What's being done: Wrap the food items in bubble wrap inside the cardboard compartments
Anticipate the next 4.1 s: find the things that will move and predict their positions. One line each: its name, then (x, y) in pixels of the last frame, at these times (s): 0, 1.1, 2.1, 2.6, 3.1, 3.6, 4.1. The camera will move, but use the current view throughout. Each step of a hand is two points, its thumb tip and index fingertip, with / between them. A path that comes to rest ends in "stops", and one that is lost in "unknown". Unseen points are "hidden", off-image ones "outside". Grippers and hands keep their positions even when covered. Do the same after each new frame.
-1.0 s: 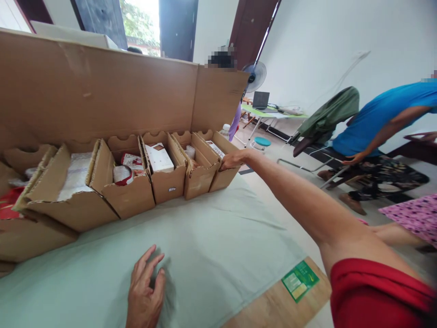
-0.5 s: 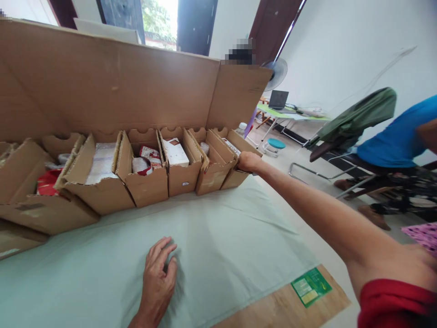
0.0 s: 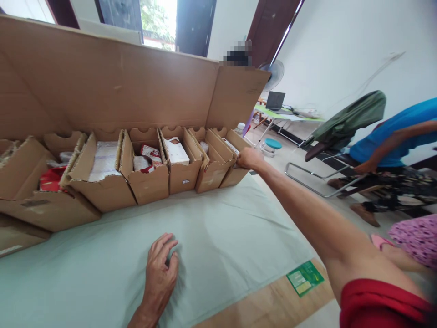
long bubble wrap sheet: (203, 146) (201, 137) (207, 290) stops
clear bubble wrap piece: hidden (176, 257) (149, 263) (152, 264) (140, 262) (123, 252) (125, 249)
folded bubble wrap piece: hidden hidden (177, 151) (178, 152) (176, 156) (159, 268) (159, 268)
small bubble wrap piece: (141, 163) (141, 163) (141, 163) (141, 163) (141, 163) (141, 163) (130, 138)
left hand: (171, 250)/(177, 243) (162, 248)/(158, 232) (124, 247)/(117, 234) (139, 251)/(124, 237) (117, 254)/(116, 241) (120, 250)/(116, 239) (117, 250)/(110, 237)
right hand: (244, 155)/(244, 155) (206, 136)/(207, 135) (184, 162)/(184, 164) (176, 165)/(180, 159) (188, 144)/(187, 147) (158, 169)/(161, 175) (134, 134)/(134, 134)

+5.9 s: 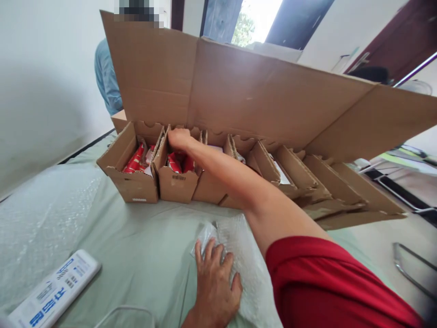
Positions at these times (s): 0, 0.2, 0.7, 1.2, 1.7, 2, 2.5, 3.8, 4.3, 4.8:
long bubble wrap sheet: (258, 282) (258, 282) (258, 282) (258, 282) (258, 282) (258, 282) outside (200, 288) (153, 246) (156, 265)
crumpled bubble wrap piece: hidden (187, 126) (238, 246) (238, 246) hidden hidden hidden hidden hidden hidden
white bubble wrap pouch: hidden hidden hidden (140, 154) (270, 313) (240, 267) (238, 262) hidden (11, 218) (70, 202)
left hand: (235, 272)/(236, 257) (229, 269)/(213, 240) (232, 269)/(234, 259) (227, 263)/(230, 256) (265, 296)/(235, 247) (241, 272)/(214, 232) (255, 279)/(231, 235) unknown
right hand: (173, 138)/(171, 138) (202, 129)/(199, 134) (158, 164)/(159, 170) (160, 146)/(163, 149) (309, 301)/(302, 300) (321, 295)/(318, 305) outside/(310, 324) (206, 258)/(197, 253) (170, 245)/(168, 239) (172, 249)/(170, 242)

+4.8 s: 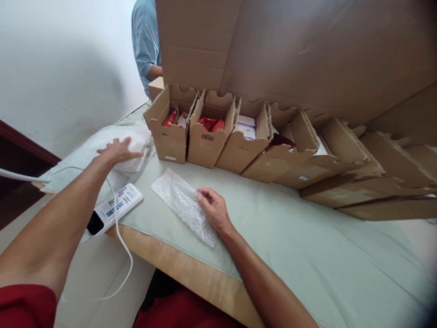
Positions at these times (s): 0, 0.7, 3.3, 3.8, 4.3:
long bubble wrap sheet: (184, 205) (152, 183) (84, 175) (106, 162) (190, 199)
white bubble wrap pouch: (126, 149) (114, 146) hidden hidden hidden
left hand: (148, 149)/(134, 142) (109, 143)/(93, 132) (172, 173)/(170, 145) (111, 175)/(106, 181) (223, 229)/(219, 233)
right hand: (197, 196)/(196, 193) (173, 174)/(172, 169) unknown

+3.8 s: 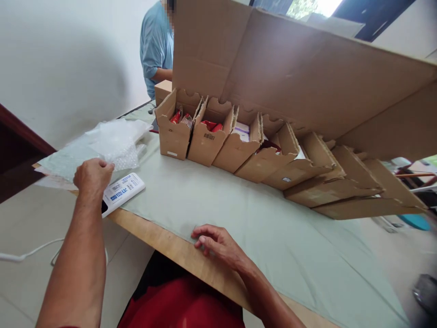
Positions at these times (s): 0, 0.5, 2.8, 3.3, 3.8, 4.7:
long bubble wrap sheet: (117, 150) (196, 186) hidden (236, 273) stops
cardboard compartment with Super Meal box: (372, 193) (372, 193) (386, 241) (326, 209) (295, 201) (287, 194)
left hand: (120, 163)/(114, 168) (221, 212)/(218, 216) unknown
right hand: (198, 238)/(193, 239) (203, 234)/(209, 201) (373, 234)/(389, 245) (341, 160)/(332, 164) (333, 209)/(335, 197) (301, 225)/(295, 217)

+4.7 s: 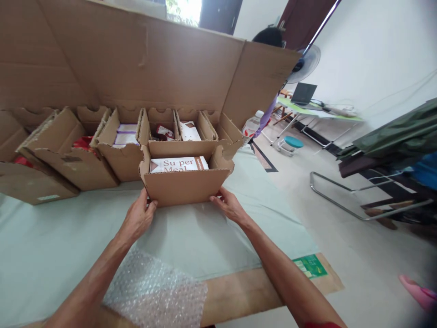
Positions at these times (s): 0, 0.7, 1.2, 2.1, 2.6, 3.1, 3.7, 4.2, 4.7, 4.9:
long bubble wrap sheet: (158, 290) (158, 290) (158, 290) (158, 290) (142, 285) (136, 254) (152, 242) (156, 244) (147, 286) (152, 280)
left hand: (157, 200)/(156, 188) (129, 221)/(127, 207) (151, 184)/(138, 164) (144, 190)/(136, 164) (101, 260)/(98, 264) (86, 265)/(88, 234) (141, 257)/(139, 240) unknown
right hand: (211, 196)/(208, 189) (222, 204)/(218, 202) (192, 166)/(176, 154) (204, 155)/(198, 148) (175, 270)/(178, 271) (191, 235)/(178, 237) (184, 226)/(178, 227) (198, 231)/(186, 233) outside/(188, 312) (203, 243)/(202, 230)

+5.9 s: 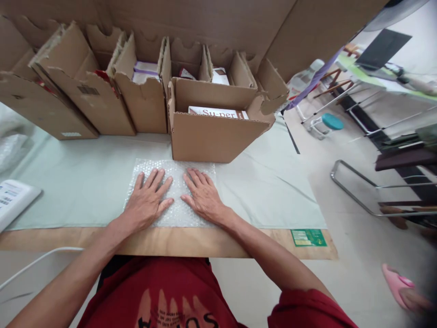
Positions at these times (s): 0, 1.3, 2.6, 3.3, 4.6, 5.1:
long bubble wrap sheet: (173, 193) (172, 194) (180, 193) (157, 204) (144, 189) (141, 190)
left hand: (170, 195)/(171, 178) (169, 232)/(173, 206) (140, 196)/(132, 179) (139, 164)/(134, 143) (141, 207)/(135, 192) (139, 215)/(137, 199)
right hand: (178, 195)/(180, 175) (209, 229)/(203, 221) (218, 197)/(222, 183) (180, 240)/(177, 206) (166, 206)/(163, 184) (167, 216)/(158, 217)

